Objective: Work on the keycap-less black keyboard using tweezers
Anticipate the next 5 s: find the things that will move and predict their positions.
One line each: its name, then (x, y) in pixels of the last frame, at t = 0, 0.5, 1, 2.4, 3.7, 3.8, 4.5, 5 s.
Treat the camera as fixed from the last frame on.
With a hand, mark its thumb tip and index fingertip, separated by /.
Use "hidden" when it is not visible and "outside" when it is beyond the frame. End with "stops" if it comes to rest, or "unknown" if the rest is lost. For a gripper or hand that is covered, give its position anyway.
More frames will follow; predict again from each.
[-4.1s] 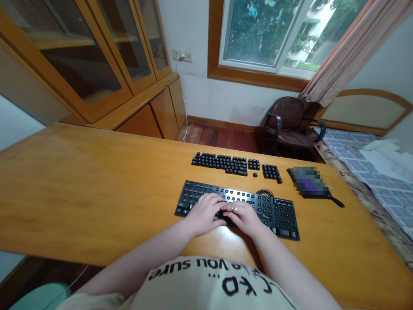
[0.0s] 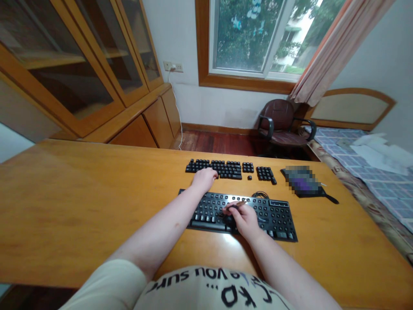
metal tweezers: (237, 205) (236, 204) (231, 208) (224, 210) (224, 209) (223, 211) (220, 214) (222, 215)
left hand: (215, 177)/(217, 178) (215, 177)/(218, 177) (215, 207)/(218, 201) unknown
right hand: (230, 208)/(225, 210) (230, 208)/(226, 210) (224, 212)/(222, 218) (220, 214)/(217, 216) (218, 215)/(217, 216) (216, 217)/(214, 217) (215, 221)/(212, 222) (218, 217)/(215, 219)

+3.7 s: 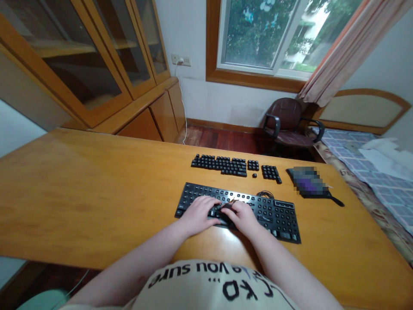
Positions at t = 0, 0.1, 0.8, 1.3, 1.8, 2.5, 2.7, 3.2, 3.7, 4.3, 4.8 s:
metal tweezers: (228, 204) (227, 206) (224, 209) (227, 210) (246, 195) (241, 204) (241, 205) (245, 209) (243, 209) (246, 207) (246, 205)
black keycap: hidden hidden hidden hidden (231, 202) (226, 203) (226, 204) (229, 200) (225, 198) (216, 177) (218, 174)
left hand: (220, 223)/(221, 204) (220, 224)/(221, 203) (220, 224)/(222, 205) (220, 221)/(223, 210) (221, 216)/(223, 201) (223, 205)/(227, 200) (224, 205)/(226, 203) (229, 203)/(230, 202) (226, 198)/(228, 198) (215, 181)/(218, 177) (216, 176)/(219, 174)
right hand: (223, 210)/(221, 210) (221, 212)/(219, 212) (219, 215)/(216, 216) (223, 212)/(220, 214) (237, 197)/(233, 200) (232, 205)/(227, 204) (233, 206)/(227, 206) (233, 210)/(228, 208) (232, 211)/(228, 210) (235, 207)/(231, 206) (235, 207)/(231, 206)

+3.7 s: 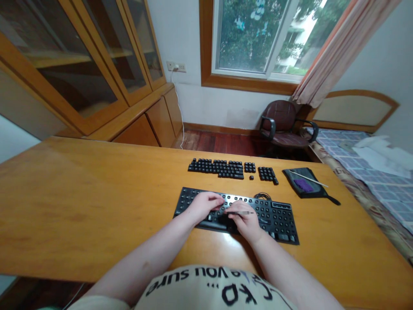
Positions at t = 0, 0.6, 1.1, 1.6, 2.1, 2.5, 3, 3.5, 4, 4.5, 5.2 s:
metal tweezers: (241, 213) (244, 210) (243, 208) (242, 208) (242, 208) (233, 206) (229, 208) (225, 212) (221, 221) (222, 215) (238, 200)
black keycap: (223, 201) (213, 181) (215, 178) stops
left hand: (224, 201)/(225, 202) (212, 185)/(216, 180) (213, 180)/(217, 178) (213, 177)/(215, 177) (215, 177)/(217, 175) (204, 184)/(201, 177) (200, 203)/(197, 192) (215, 228)/(218, 216) (217, 229)/(220, 219) (218, 230)/(220, 217) (218, 220)/(219, 205)
right hand: (230, 214)/(225, 214) (233, 211)/(228, 209) (233, 210)/(228, 209) (232, 210)/(228, 209) (232, 210)/(228, 208) (227, 210)/(223, 209) (224, 214)/(220, 216) (221, 218)/(218, 219) (219, 226)/(214, 224) (220, 220)/(217, 220) (231, 206)/(229, 205)

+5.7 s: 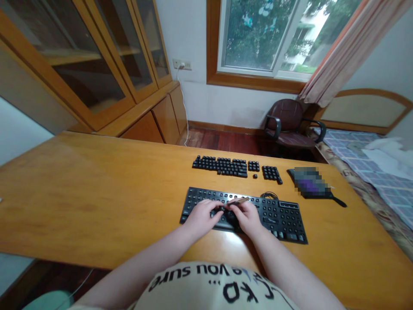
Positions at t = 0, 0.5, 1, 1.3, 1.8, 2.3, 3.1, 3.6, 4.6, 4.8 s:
metal tweezers: (238, 201) (237, 205) (235, 214) (237, 210) stops
black keycap: (225, 207) (223, 207) (217, 205) (205, 182) (201, 172) (204, 173) (209, 174) (215, 172) stops
left hand: (220, 213)/(224, 206) (219, 208)/(224, 206) (219, 208)/(220, 205) (206, 186)/(207, 183) (203, 173)/(202, 172) (201, 172)/(204, 167) (205, 177)/(209, 174) (211, 179)/(215, 172) (203, 180)/(203, 174) (202, 178)/(202, 177)
right hand: (232, 206)/(227, 205) (230, 208)/(225, 208) (227, 217)/(222, 216) (230, 212)/(224, 212) (231, 211)/(226, 209) stops

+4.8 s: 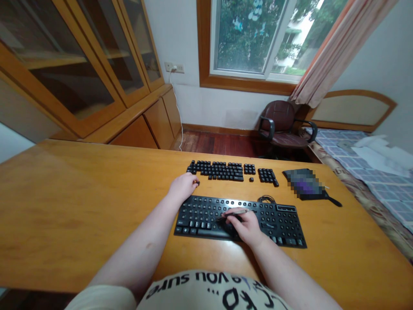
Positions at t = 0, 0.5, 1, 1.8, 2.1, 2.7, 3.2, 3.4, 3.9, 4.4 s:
metal tweezers: (235, 214) (235, 213) (235, 214) (235, 214) (235, 213) (235, 213) (235, 213) (234, 213) (230, 211) (218, 222)
black keycap: (197, 182) (198, 177) (198, 175) stops
left hand: (197, 184)/(198, 183) (197, 179)/(198, 178) (196, 176)/(198, 175) (196, 174)/(198, 174) (196, 174)/(198, 173) (197, 175)/(197, 175) (197, 175)/(198, 175) (198, 176)/(198, 175) (207, 226)/(211, 210) (212, 234)/(216, 221)
right hand: (230, 216)/(225, 218) (229, 216)/(225, 216) (229, 216)/(224, 216) (229, 217)/(224, 216) (229, 216)/(225, 215) (229, 216)/(224, 216) (229, 216)/(225, 215) (229, 216)/(225, 215) (225, 217)/(220, 217) (217, 228)/(212, 227)

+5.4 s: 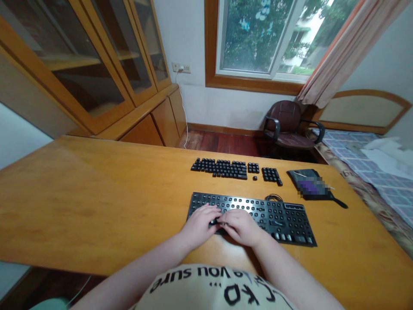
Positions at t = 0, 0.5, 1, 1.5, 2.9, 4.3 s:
metal tweezers: (223, 224) (225, 215) (241, 200) (235, 210) (237, 207) (236, 206)
black keycap: hidden (219, 220) (228, 208) (219, 208) (205, 178) (209, 175)
left hand: (220, 226)/(224, 217) (221, 226)/(224, 216) (221, 220)/(222, 203) (218, 213)/(221, 205) (206, 178)/(206, 176) (207, 176)/(209, 175)
right hand: (224, 227)/(217, 226) (226, 216)/(224, 217) (236, 204)/(233, 206) (230, 212)/(223, 212) (232, 209)/(227, 215) (232, 210)/(227, 214)

